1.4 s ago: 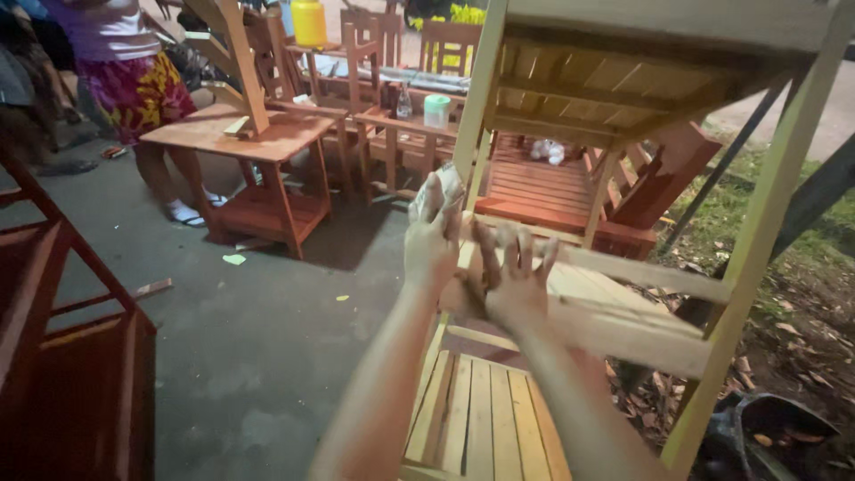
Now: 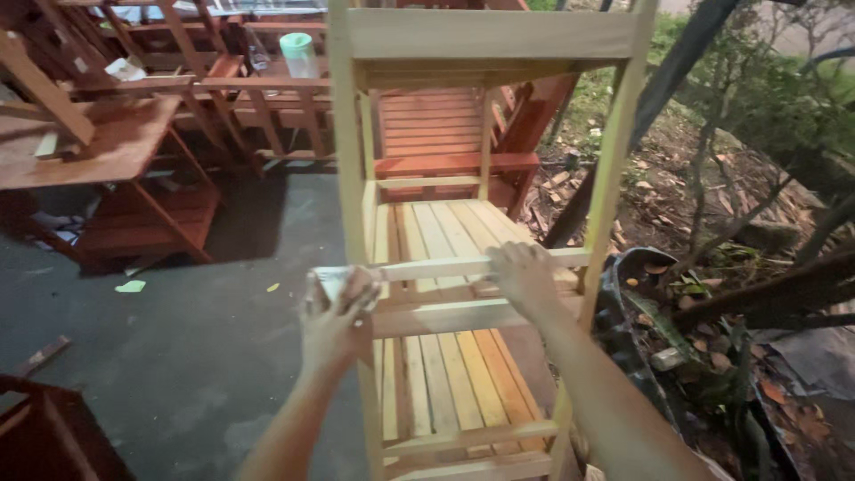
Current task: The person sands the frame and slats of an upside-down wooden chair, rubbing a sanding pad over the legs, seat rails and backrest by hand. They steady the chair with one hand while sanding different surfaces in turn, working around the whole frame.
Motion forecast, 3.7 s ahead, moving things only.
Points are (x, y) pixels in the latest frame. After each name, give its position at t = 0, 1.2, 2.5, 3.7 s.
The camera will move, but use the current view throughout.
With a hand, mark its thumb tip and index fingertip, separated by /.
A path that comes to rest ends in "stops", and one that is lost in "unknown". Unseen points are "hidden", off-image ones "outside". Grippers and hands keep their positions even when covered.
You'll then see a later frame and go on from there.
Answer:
white sanding pad: (335, 282) (490, 251) (489, 254) (357, 237)
left hand: (363, 321)/(376, 286) (493, 284)/(524, 267) (488, 281)/(532, 272) (383, 241)/(369, 217)
right hand: (488, 283)/(490, 254) (548, 251)/(541, 228) (542, 258)/(541, 222) (405, 277)/(417, 286)

